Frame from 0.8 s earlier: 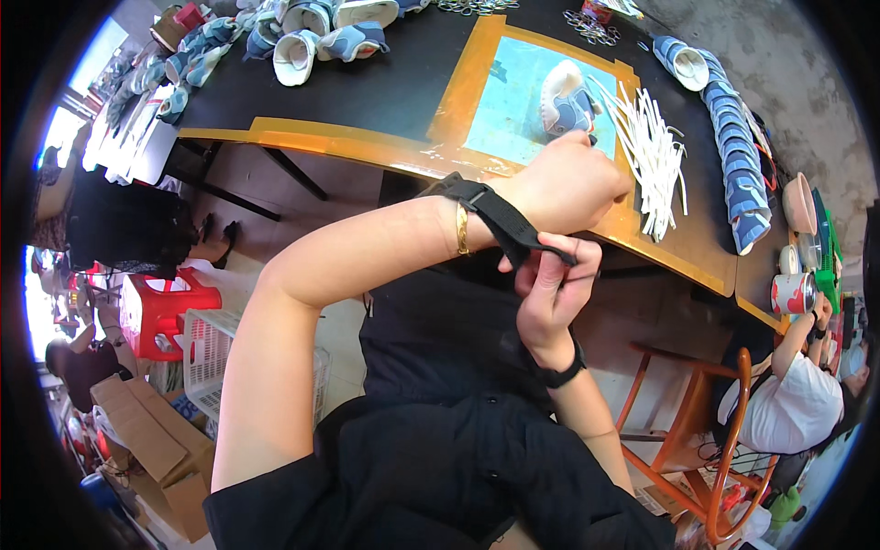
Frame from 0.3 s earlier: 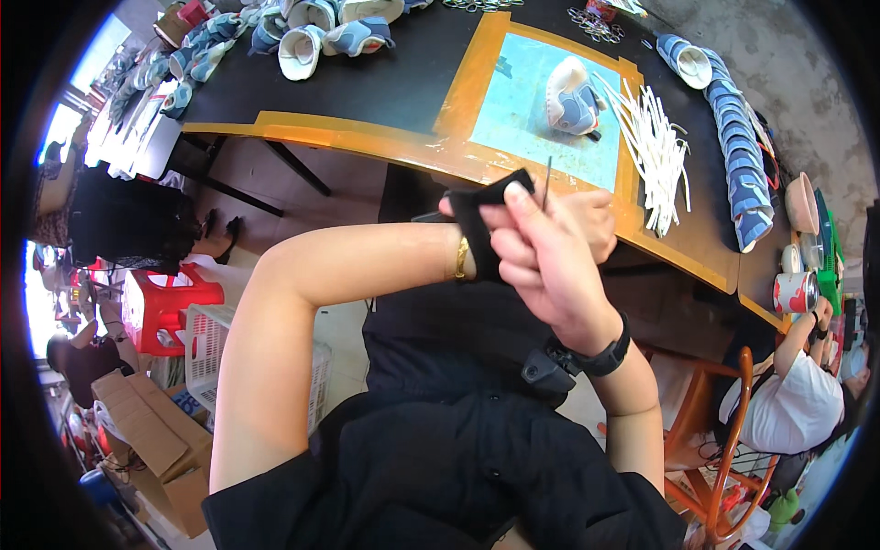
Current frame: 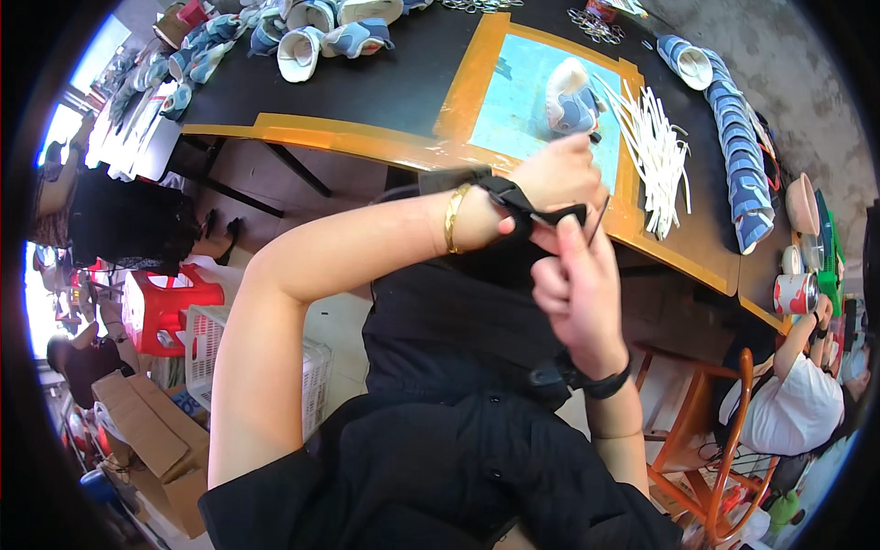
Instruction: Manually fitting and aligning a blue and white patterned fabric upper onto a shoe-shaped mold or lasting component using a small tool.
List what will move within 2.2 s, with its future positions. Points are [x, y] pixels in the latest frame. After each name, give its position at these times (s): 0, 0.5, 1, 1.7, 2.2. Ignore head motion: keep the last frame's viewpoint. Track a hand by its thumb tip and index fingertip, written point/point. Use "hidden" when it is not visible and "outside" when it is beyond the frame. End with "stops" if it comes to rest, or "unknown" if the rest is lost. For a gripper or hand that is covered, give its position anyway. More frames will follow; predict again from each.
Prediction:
thin dark metal tool: [598, 221] [559, 293] [557, 300] [518, 227] [614, 175]
left hand: [574, 209]/[572, 200] [630, 203]/[637, 202] [671, 163]/[691, 165] [592, 263]/[599, 249] [627, 313]/[613, 308]
right hand: [571, 216]/[552, 208] [538, 249]/[546, 239] [537, 241]/[541, 227] [528, 239]/[520, 212] [566, 166]/[572, 153]

